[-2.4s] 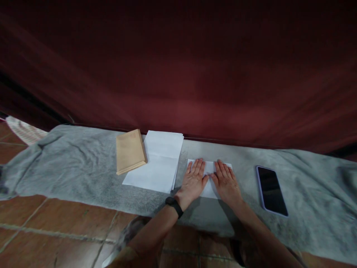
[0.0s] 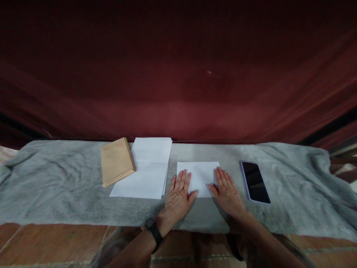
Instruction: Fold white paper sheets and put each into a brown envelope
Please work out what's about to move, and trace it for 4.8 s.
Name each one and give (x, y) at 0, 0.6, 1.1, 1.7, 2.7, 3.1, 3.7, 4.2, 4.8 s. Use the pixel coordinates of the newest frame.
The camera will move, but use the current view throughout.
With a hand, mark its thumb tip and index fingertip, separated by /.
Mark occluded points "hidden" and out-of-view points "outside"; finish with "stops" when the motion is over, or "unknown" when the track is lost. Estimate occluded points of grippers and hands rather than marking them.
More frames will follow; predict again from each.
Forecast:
folded white paper sheet: (199, 179) (201, 179) (201, 178) (189, 160) (198, 181) stops
left hand: (195, 192)/(190, 175) (199, 195)/(191, 176) (204, 199)/(199, 176) (182, 166)/(185, 161) (181, 186)/(183, 174) (199, 187)/(198, 173) (192, 181)/(191, 168) (185, 182)/(180, 168) (195, 195)/(198, 178)
right hand: (211, 185)/(215, 171) (220, 175)/(222, 172) (218, 174)/(219, 173) (218, 168)/(213, 166) (218, 177)/(214, 172) (214, 174)/(214, 164) (197, 179)/(199, 166) (208, 181)/(214, 167) (195, 194)/(197, 177)

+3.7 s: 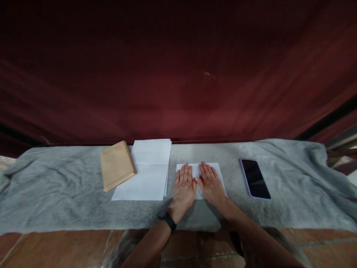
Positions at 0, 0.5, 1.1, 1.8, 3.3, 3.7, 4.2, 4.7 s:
folded white paper sheet: (199, 180) (198, 180) (200, 180) (199, 180) (202, 182) (204, 179) (214, 167) (199, 180)
left hand: (193, 181)/(191, 168) (186, 182)/(181, 169) (196, 194)/(199, 177) (188, 189)/(184, 174) unknown
right hand: (198, 179)/(199, 166) (209, 180)/(214, 167) (197, 193)/(198, 176) (215, 190)/(223, 174) (200, 203)/(201, 180) (206, 195)/(199, 178) (225, 168)/(217, 165) (222, 180)/(220, 172)

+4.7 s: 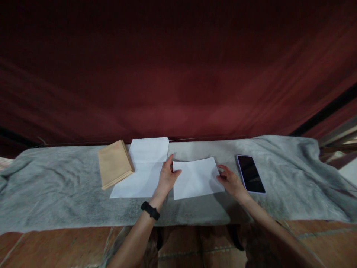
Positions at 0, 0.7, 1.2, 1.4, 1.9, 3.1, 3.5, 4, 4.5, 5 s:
left hand: (179, 171)/(173, 156) (197, 183)/(196, 170) (195, 184)/(188, 169) (191, 183)/(183, 169) (187, 183)/(180, 169) (188, 175)/(186, 164) (185, 170)/(185, 164) (175, 172)/(177, 174) (177, 177)/(176, 178) (184, 182)/(185, 182)
right hand: (218, 176)/(216, 169) (200, 181)/(198, 167) (204, 182)/(204, 168) (207, 181)/(209, 167) (207, 181)/(214, 165) (208, 188)/(209, 172) (208, 187)/(209, 171) (214, 189)/(205, 174) (212, 191)/(198, 181) (210, 181)/(208, 179)

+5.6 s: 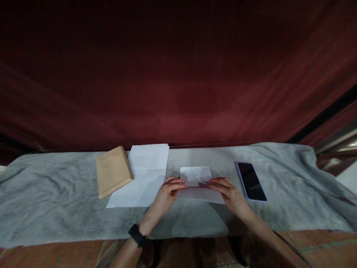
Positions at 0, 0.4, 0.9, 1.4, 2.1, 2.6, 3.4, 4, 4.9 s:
left hand: (181, 190)/(187, 191) (186, 206)/(181, 211) (183, 187)/(180, 193) (182, 185)/(180, 188) (200, 196)/(202, 185) (207, 204)/(206, 185) (196, 197)/(199, 184) (193, 189)/(184, 175) (190, 189)/(183, 175)
right hand: (217, 190)/(206, 187) (213, 200)/(212, 208) (209, 184)/(211, 185) (208, 182)/(211, 183) (208, 181)/(211, 181) (208, 180)/(211, 179) (197, 190)/(195, 177) (202, 189)/(206, 175) (202, 201)/(204, 182)

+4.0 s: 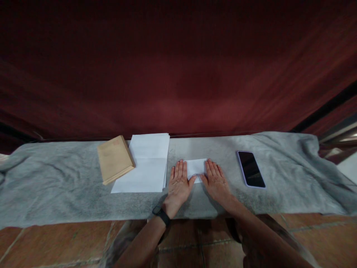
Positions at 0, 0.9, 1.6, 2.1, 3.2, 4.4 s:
left hand: (193, 176)/(184, 163) (191, 177)/(184, 163) (205, 187)/(204, 173) (209, 176)/(209, 165) (199, 184)/(202, 171) (183, 167)/(184, 162)
right hand: (202, 176)/(206, 163) (202, 187)/(204, 170) (209, 186)/(206, 171) (208, 191)/(207, 177) (207, 179)/(206, 167) (210, 173)/(210, 177)

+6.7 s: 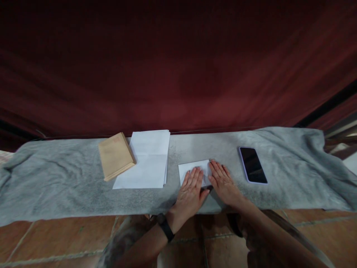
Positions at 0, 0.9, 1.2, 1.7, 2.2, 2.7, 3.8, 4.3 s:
folded white paper sheet: (195, 173) (195, 174) (196, 174) (196, 174) (197, 175) (203, 168) (200, 177) (200, 177)
left hand: (207, 190)/(203, 172) (201, 184)/(193, 168) (201, 184)/(193, 168) (200, 184)/(193, 167) (187, 171)/(188, 162) (193, 179)/(198, 181) (202, 188)/(193, 168) (202, 189)/(193, 169)
right hand: (211, 178)/(209, 165) (208, 184)/(208, 167) (210, 184)/(210, 168) (208, 193)/(207, 175) (213, 181)/(207, 175) (230, 160)/(224, 154) (206, 182)/(209, 166) (209, 182)/(212, 166)

